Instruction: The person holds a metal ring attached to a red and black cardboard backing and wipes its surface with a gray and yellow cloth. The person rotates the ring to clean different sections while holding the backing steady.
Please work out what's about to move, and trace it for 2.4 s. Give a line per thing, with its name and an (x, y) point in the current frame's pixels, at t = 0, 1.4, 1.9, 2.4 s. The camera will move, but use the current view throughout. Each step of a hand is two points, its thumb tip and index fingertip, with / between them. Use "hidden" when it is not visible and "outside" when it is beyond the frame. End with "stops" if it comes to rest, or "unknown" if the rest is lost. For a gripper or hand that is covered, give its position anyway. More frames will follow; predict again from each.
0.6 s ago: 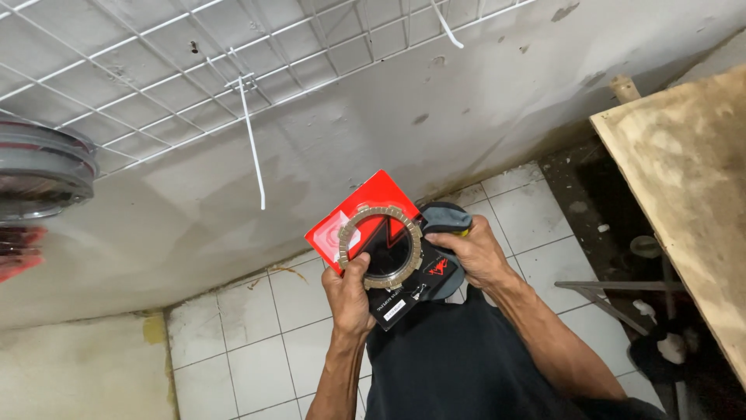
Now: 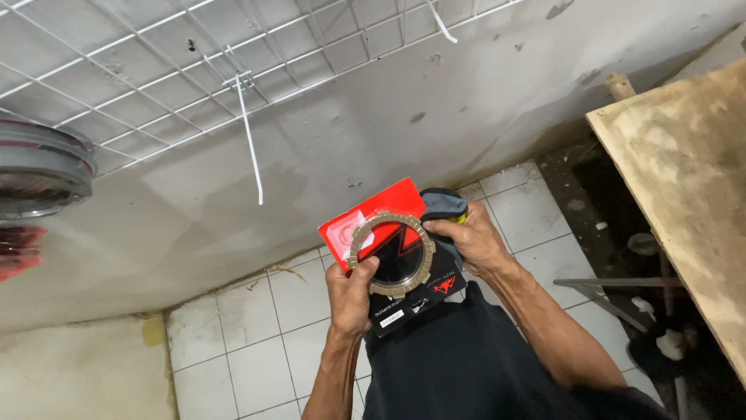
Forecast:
metal ring on red and black card: (390, 253) (378, 249) (365, 242) (365, 232)
gray and yellow cloth: (444, 216) (442, 251) (442, 253) (462, 241)
left hand: (377, 258)/(375, 268) (365, 255)/(366, 262) (353, 255)/(354, 251) (350, 248)/(351, 243)
right hand: (426, 229)/(427, 211) (425, 253)/(430, 237) (433, 231)/(436, 228) (406, 272)/(406, 245)

